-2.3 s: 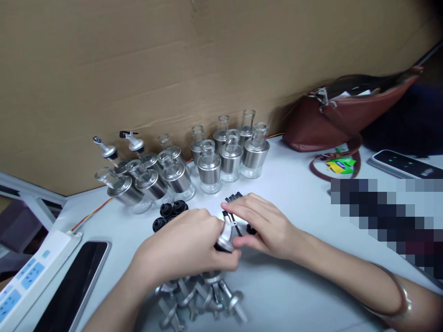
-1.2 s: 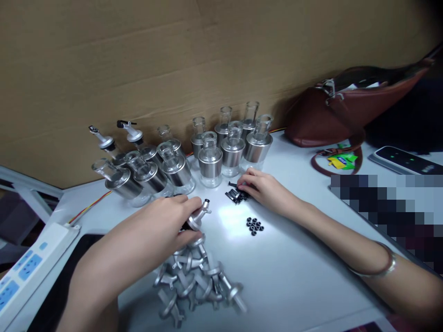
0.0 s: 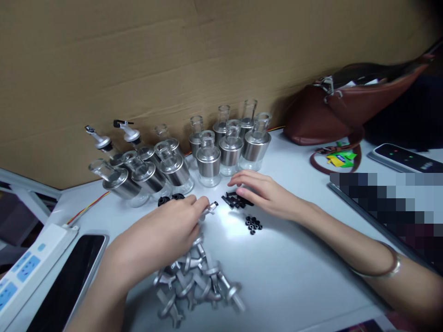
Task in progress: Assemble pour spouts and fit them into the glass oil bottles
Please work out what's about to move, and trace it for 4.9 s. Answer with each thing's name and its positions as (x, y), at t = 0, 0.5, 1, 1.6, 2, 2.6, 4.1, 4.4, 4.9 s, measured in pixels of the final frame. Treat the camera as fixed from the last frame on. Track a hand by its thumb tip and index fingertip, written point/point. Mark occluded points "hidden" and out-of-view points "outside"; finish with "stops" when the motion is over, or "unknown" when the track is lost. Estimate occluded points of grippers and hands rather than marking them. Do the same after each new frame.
silver pour spout body: (207, 210) (223, 221) (230, 217) (228, 240) (227, 254) (209, 223) (197, 221) stops
black ribbed rubber stopper: hidden hidden hidden (223, 256) (222, 274) hidden hidden hidden hidden
small black spout tip ring: (216, 204) (232, 220) (237, 222) (245, 226) (252, 230) (242, 202) (252, 227) hidden hidden
left hand: (199, 222)/(203, 223) (229, 231)/(227, 228) (232, 222)/(220, 229) (240, 223)/(219, 241) (245, 233)/(228, 248) (218, 213)/(203, 226) (207, 216)/(196, 226) stops
right hand: (235, 192)/(229, 193) (233, 221)/(233, 226) (237, 216)/(240, 228) (243, 221)/(241, 233) (261, 241)/(249, 237) (244, 201)/(240, 203) (262, 237)/(248, 232) (259, 242)/(246, 229) (257, 247)/(242, 234)

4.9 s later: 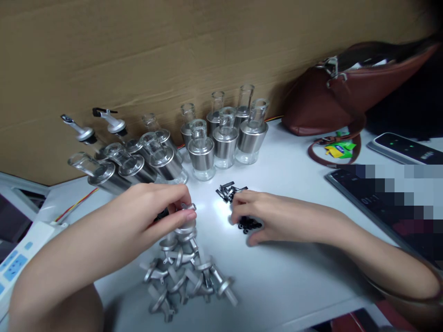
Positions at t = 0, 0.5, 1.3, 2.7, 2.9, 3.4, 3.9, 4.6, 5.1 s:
silver pour spout body: (187, 219) (208, 217) (230, 192) (223, 207) (222, 198) (231, 193) (241, 204) (248, 198) (240, 206)
black ribbed rubber stopper: hidden hidden hidden (235, 205) (234, 197) (234, 181) (238, 201) (243, 205) (235, 210)
left hand: (198, 211)/(187, 221) (216, 211)/(205, 220) (226, 194)/(225, 194) (217, 218)/(217, 214) (215, 202)/(214, 202) (221, 197)/(220, 210) (222, 205)/(221, 213) (251, 205)/(235, 196) (240, 208)/(222, 214)
right hand: (250, 241)/(235, 229) (229, 244)/(232, 221) (232, 202)/(227, 198) (229, 215)/(233, 212) (230, 207)/(233, 193) (238, 182)/(229, 178) (237, 176)/(233, 187) (233, 180)/(247, 207) (232, 197)/(248, 219)

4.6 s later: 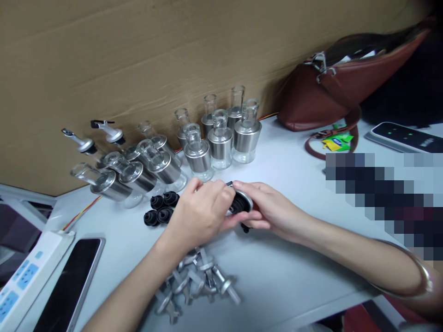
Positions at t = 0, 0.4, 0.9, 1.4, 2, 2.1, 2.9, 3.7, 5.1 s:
silver pour spout body: (243, 198) (235, 206) (234, 210) (292, 178) (233, 196) (233, 195) (221, 205) (206, 259) hidden
black ribbed rubber stopper: (238, 205) (230, 210) (226, 210) (156, 190) (149, 213) (145, 216) (150, 218) (147, 219) (147, 219)
left hand: (245, 205)/(231, 196) (234, 208)/(219, 214) (231, 207)/(211, 218) (154, 172)/(147, 198) (142, 216)/(145, 216) (140, 214)/(142, 214) (143, 217)/(139, 218) (83, 195)/(80, 204) (108, 158)/(118, 153)
right hand: (227, 181)/(244, 206) (227, 197)/(244, 218) (233, 207)/(244, 222) (297, 183)/(269, 182) (243, 195)/(230, 193) (244, 195)/(229, 192) (234, 204)/(224, 202) (212, 261)/(222, 261) unknown

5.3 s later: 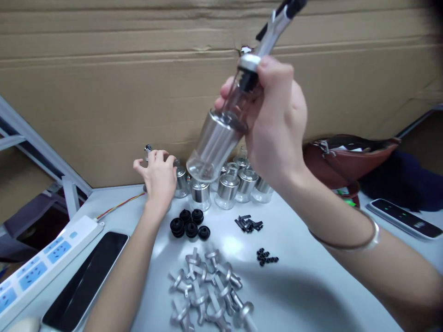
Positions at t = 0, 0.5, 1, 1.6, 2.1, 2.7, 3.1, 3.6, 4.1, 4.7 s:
glass oil bottle with steel sleeve: (219, 140) (258, 238) (245, 234) (246, 237) (236, 232) (241, 239) (246, 241) (243, 243) (240, 224) (183, 183)
silver pour spout body: (255, 55) (268, 200) (248, 209) (250, 217) (243, 212) (251, 216) (256, 207) (257, 204) (305, 164) (332, 151)
black ribbed rubber stopper: (247, 78) hidden hidden hidden hidden hidden hidden (253, 219) (303, 174) (329, 163)
black spout lever: (280, 16) (277, 187) (247, 200) (250, 207) (243, 202) (252, 203) (259, 193) (259, 192) (303, 154) (331, 141)
left hand: (171, 166)/(177, 164) (215, 178)/(220, 163) (253, 230)/(254, 193) (254, 235)/(262, 197) (243, 243)/(248, 223) (253, 245)/(246, 235) (260, 248)/(258, 231) (264, 253)/(259, 244) (256, 210)/(243, 197) (183, 159)/(173, 156)
right hand: (265, 55)/(252, 72) (277, 206)/(251, 199) (253, 215)/(233, 208) (258, 223)/(237, 217) (233, 219)/(235, 207) (248, 231)/(230, 211) (254, 215)/(244, 214) (265, 196)/(247, 205) (316, 149)/(297, 168) (342, 144)/(320, 155)

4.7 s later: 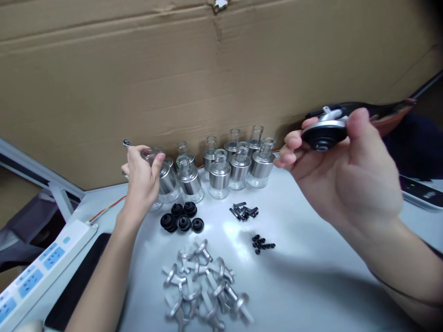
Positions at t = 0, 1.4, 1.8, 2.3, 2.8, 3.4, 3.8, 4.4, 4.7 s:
silver pour spout body: (327, 123) (241, 217) (236, 235) (240, 246) (238, 271) (250, 289) (212, 255) (216, 257) (224, 257)
black ribbed rubber stopper: (323, 138) (240, 230) hidden hidden hidden (241, 304) (206, 272) hidden hidden
black spout lever: (325, 111) (240, 204) (240, 225) (247, 240) (246, 259) (253, 246) (250, 193) (244, 207) hidden
small black spout tip ring: hidden hidden hidden hidden hidden (251, 265) (210, 234) (224, 242) (232, 242)
left hand: (161, 153)/(151, 151) (243, 251)/(234, 228) (227, 249)/(238, 239) (229, 264)/(243, 253) (246, 272)/(237, 274) (263, 301)/(240, 293) (216, 255)/(213, 255) (214, 263)/(217, 251) (217, 263)/(225, 253)
right hand: (340, 112)/(311, 129) (242, 214)/(244, 218) (239, 242)/(236, 226) (238, 259)/(233, 231) (248, 276)/(234, 238) (264, 245)/(261, 257) (256, 198)/(249, 198) (251, 204)/(246, 209) (248, 218)/(239, 217)

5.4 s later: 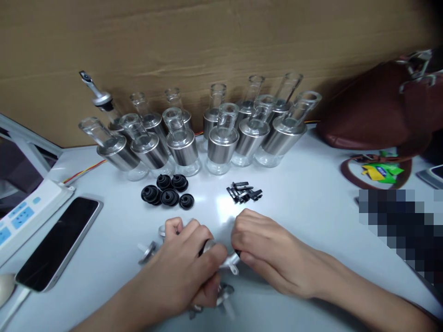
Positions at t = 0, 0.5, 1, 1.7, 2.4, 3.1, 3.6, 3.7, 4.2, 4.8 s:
silver pour spout body: (227, 261) (217, 256) (214, 252) (215, 254) (216, 249) (232, 251) (235, 265) (237, 264) (250, 267) (238, 206)
black ribbed rubber stopper: (205, 249) hidden hidden hidden hidden (219, 250) (223, 262) (226, 263) (232, 266) (136, 187)
small black spout tip ring: (237, 253) (258, 204) (261, 223) hidden hidden hidden hidden hidden hidden hidden
left hand: (205, 266)/(216, 261) (202, 263)/(208, 259) (202, 256)/(208, 253) (201, 256)/(210, 256) (206, 251)/(217, 244) (213, 252)/(221, 249) (212, 249)/(208, 270) (218, 248)/(208, 273) (216, 254)/(214, 266) (132, 196)/(137, 185)
right hand: (238, 252)/(245, 270) (263, 207)/(257, 211) (269, 221)/(262, 229) (272, 230)/(252, 226) (245, 255)/(239, 229) (239, 252)/(232, 265) (254, 272)/(234, 260) (260, 273)/(235, 258) (277, 277)/(251, 269) (251, 207)/(237, 204)

